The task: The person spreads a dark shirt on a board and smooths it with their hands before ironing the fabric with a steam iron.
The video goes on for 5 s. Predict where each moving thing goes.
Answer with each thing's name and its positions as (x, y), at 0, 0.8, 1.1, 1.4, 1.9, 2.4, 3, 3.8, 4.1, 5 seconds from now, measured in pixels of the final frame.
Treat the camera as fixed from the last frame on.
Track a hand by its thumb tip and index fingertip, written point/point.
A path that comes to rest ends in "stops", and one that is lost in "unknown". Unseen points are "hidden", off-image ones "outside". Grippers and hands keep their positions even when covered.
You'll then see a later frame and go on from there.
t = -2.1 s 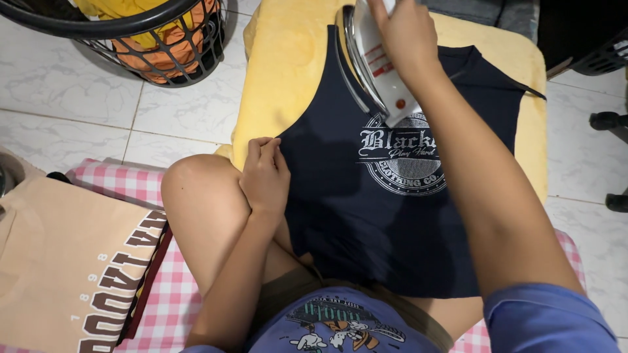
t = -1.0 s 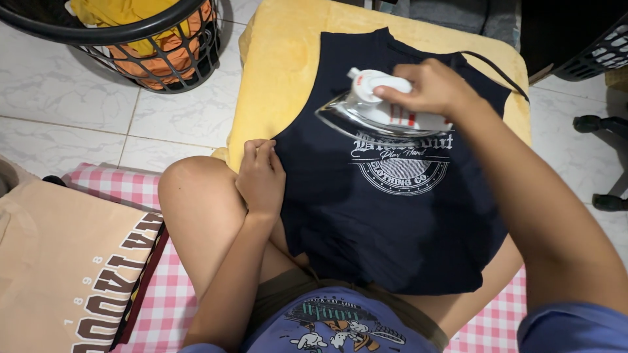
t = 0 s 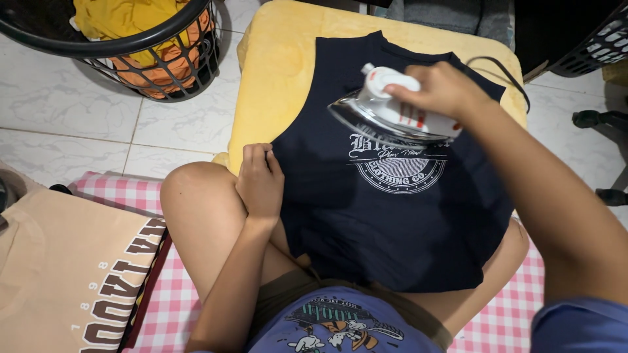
white steam iron with red markings: (397, 111) (348, 119) (326, 117) (354, 118) (394, 98) (366, 68) (368, 63) (377, 78) (366, 63) (392, 105)
right hand: (387, 92)/(405, 93) (331, 107)/(356, 98) (301, 101)/(328, 96) (334, 101)/(356, 96) (382, 68)/(406, 79) (354, 17)/(379, 41) (355, 4)/(374, 21) (369, 25)/(393, 45) (357, 2)/(376, 14) (382, 82)/(401, 87)

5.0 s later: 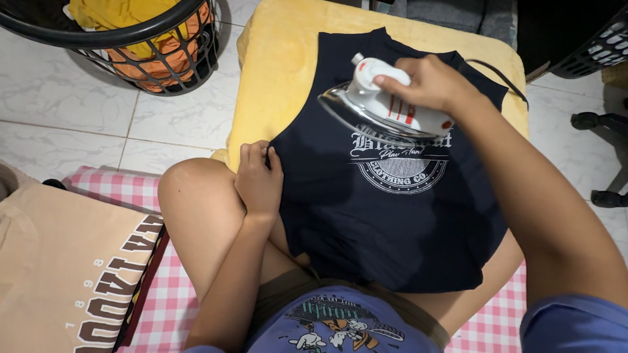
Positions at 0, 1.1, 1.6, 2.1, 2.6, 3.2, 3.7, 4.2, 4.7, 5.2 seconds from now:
white steam iron with red markings: (388, 103) (388, 105) (430, 105) (366, 107) (383, 109) (415, 111) (347, 118) (348, 117) (392, 95) (362, 61)
right hand: (378, 80)/(397, 86) (380, 89)/(395, 85) (431, 89)/(449, 88) (349, 88)/(368, 87) (370, 91)/(387, 89) (410, 94)/(429, 92) (329, 106)/(351, 94) (325, 102)/(346, 91) (379, 64)/(404, 74) (352, 7)/(376, 30)

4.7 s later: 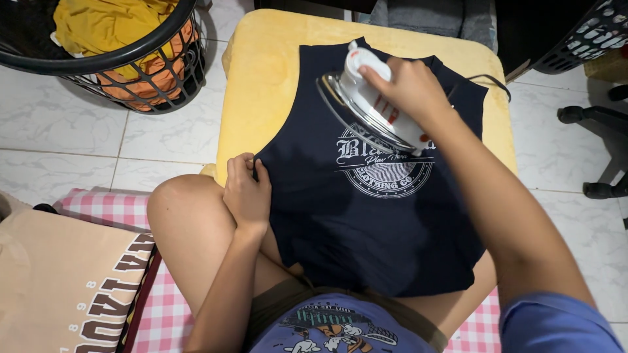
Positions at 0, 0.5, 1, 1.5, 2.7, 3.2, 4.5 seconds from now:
white steam iron with red markings: (376, 103) (346, 71) (348, 68) (363, 102) (367, 103) (363, 80) (365, 86)
right hand: (362, 74)/(387, 82) (332, 20)/(358, 40) (333, 11)/(356, 23) (352, 50)/(374, 69) (363, 56)/(373, 78) (362, 24)/(378, 43) (360, 32)/(375, 53)

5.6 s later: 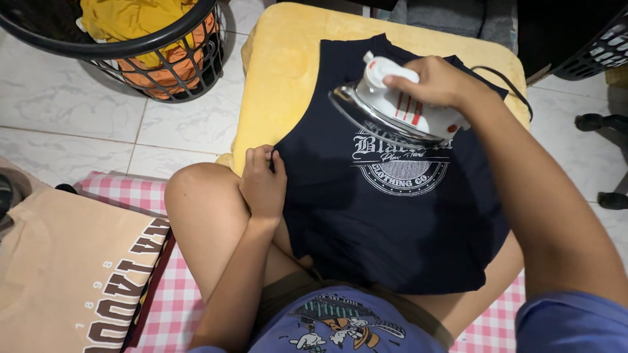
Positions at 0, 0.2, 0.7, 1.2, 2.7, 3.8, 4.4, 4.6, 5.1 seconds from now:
white steam iron with red markings: (397, 105) (388, 111) (337, 117) (386, 110) (483, 89) (484, 120) (420, 105) (424, 106) (465, 114)
left hand: (275, 152)/(272, 151) (274, 152)/(270, 151) (273, 153)/(264, 148) (273, 151)/(266, 148) (318, 73)/(307, 77) (311, 70)/(299, 79) stops
right hand: (387, 79)/(401, 84) (380, 92)/(393, 94) (310, 101)/(333, 103) (368, 98)/(385, 99) (502, 35)/(512, 62) (494, 98)/(501, 102) (417, 84)/(431, 93) (420, 85)/(432, 93) (468, 91)/(479, 100)

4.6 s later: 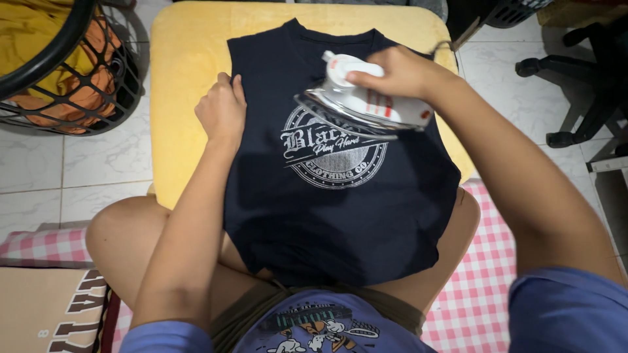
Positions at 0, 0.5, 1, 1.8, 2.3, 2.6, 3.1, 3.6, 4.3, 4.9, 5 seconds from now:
white steam iron with red markings: (363, 100) (409, 100) (363, 103) (386, 115) (402, 104) (360, 100) (361, 96) (426, 100) (362, 116) (337, 130) (351, 131)
left hand: (237, 76)/(228, 88) (236, 75)/(228, 87) (238, 76)/(230, 87) (239, 77)/(231, 89) (240, 77)/(232, 89) (241, 77)/(233, 88) (240, 76)/(232, 87) (240, 77)/(232, 88) (233, 115)/(218, 131) stops
right hand: (352, 79)/(371, 84) (406, 77)/(421, 82) (351, 86)/(372, 89) (379, 111)/(398, 101) (395, 82)/(426, 89) (346, 79)/(379, 84) (344, 75)/(377, 83) (425, 75)/(450, 83) (347, 104)/(374, 100) (324, 127)/(351, 116) (346, 127)/(371, 115)

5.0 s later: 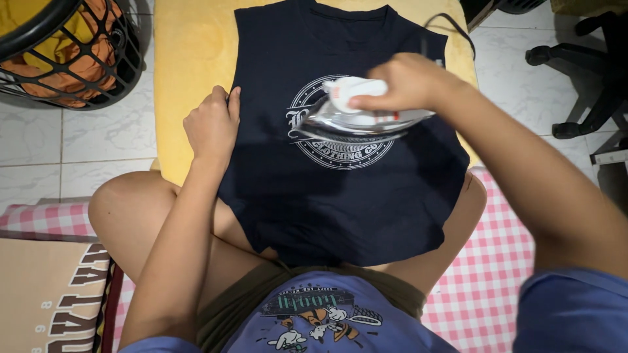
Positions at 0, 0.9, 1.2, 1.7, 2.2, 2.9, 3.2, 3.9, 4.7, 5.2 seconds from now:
white steam iron with red markings: (361, 112) (341, 119) (325, 124) (398, 104) (397, 95) (339, 85) (393, 83) (419, 100) (380, 85) (318, 71)
right hand: (356, 107)/(382, 97) (334, 115)/(361, 100) (310, 122)/(342, 104) (396, 94)/(418, 86) (391, 72)/(420, 75) (321, 60)/(354, 65) (384, 57)/(412, 66) (417, 90)/(434, 79) (368, 59)/(401, 67) (292, 37)/(333, 52)

